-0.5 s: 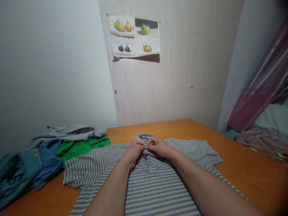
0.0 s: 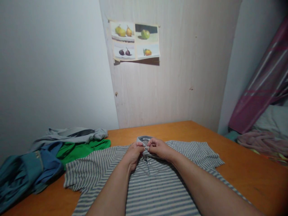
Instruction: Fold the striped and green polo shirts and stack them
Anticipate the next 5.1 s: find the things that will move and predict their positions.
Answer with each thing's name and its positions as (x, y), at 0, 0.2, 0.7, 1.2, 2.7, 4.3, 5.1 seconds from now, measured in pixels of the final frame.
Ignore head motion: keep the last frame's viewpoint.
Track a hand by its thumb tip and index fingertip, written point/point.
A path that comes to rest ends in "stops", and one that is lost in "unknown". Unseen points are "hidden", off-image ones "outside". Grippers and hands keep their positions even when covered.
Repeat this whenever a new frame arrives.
grey striped polo shirt: (150, 185) (150, 184) (150, 181) (151, 181) (150, 178) stops
left hand: (146, 151)/(145, 148) (146, 151)/(145, 149) (147, 150)/(142, 144) (146, 149)/(147, 146) (146, 151)/(140, 147) (124, 174)/(121, 164) (136, 152)/(129, 147)
right hand: (148, 150)/(149, 147) (147, 150)/(149, 146) (148, 149)/(149, 145) (148, 148)/(149, 147) (153, 145)/(155, 139) stops

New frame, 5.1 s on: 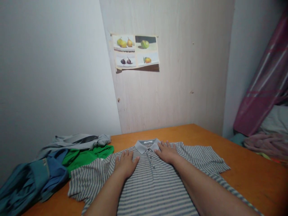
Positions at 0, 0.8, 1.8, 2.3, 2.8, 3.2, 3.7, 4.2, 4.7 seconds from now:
right hand: (155, 150)/(158, 143) (171, 133)/(172, 137) (205, 147)/(206, 145) (169, 150)/(173, 144) (153, 150)/(156, 144) (151, 147)/(155, 142) (141, 152)/(141, 145) (138, 154)/(140, 146) (150, 146)/(151, 144)

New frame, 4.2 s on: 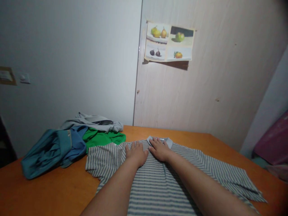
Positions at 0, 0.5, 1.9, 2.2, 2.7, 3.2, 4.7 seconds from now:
left hand: (147, 150)/(142, 144) (147, 150)/(142, 144) (167, 167)/(166, 157) (167, 167)/(165, 156) (166, 165)/(165, 156) (167, 167)/(163, 157) (97, 157)/(95, 157)
right hand: (149, 148)/(150, 141) (162, 143)/(162, 142) (172, 155)/(175, 148) (173, 154)/(177, 149) (174, 165)/(179, 156) stops

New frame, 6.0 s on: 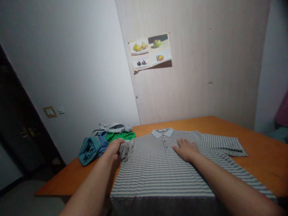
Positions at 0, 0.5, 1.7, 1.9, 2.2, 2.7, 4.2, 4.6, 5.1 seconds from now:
left hand: (126, 142)/(125, 141) (147, 140)/(146, 139) (143, 146)/(142, 147) (135, 144)/(134, 142) (136, 142)/(133, 140) (138, 138)/(135, 138) (157, 141)/(157, 145) (154, 158)/(150, 162) (159, 148)/(156, 142)

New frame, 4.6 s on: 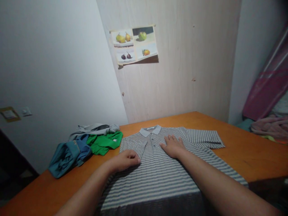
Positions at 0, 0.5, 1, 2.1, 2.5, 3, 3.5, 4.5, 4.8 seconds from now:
grey striped polo shirt: (155, 160) (155, 160) (155, 160) (160, 158) stops
left hand: (141, 160)/(137, 164) (147, 148)/(144, 142) (152, 149)/(146, 142) (150, 150)/(145, 141) (151, 149)/(145, 141) stops

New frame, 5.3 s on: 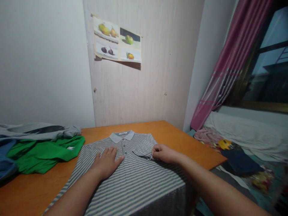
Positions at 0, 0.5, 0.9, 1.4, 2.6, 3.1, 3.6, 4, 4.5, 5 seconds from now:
grey striped polo shirt: (130, 169) (130, 169) (130, 169) (130, 168) (129, 169) (130, 169) (121, 166) (121, 166) (117, 164) (125, 170)
left hand: (123, 158)/(116, 149) (123, 158)/(116, 149) (123, 158)/(116, 149) (122, 157)/(116, 149) (131, 148)/(132, 149) (129, 148)/(131, 146) (155, 166)/(153, 163) (152, 165)/(152, 166) (147, 163)/(144, 167) (108, 156)/(106, 153)
right hand: (155, 156)/(155, 158) (157, 152)/(151, 150) (158, 163)/(155, 164) (162, 152)/(162, 154) (163, 153)/(163, 155) (163, 153)/(163, 155) (166, 152)/(163, 151) (166, 153)/(163, 153) (164, 153)/(163, 155) (159, 154)/(158, 150)

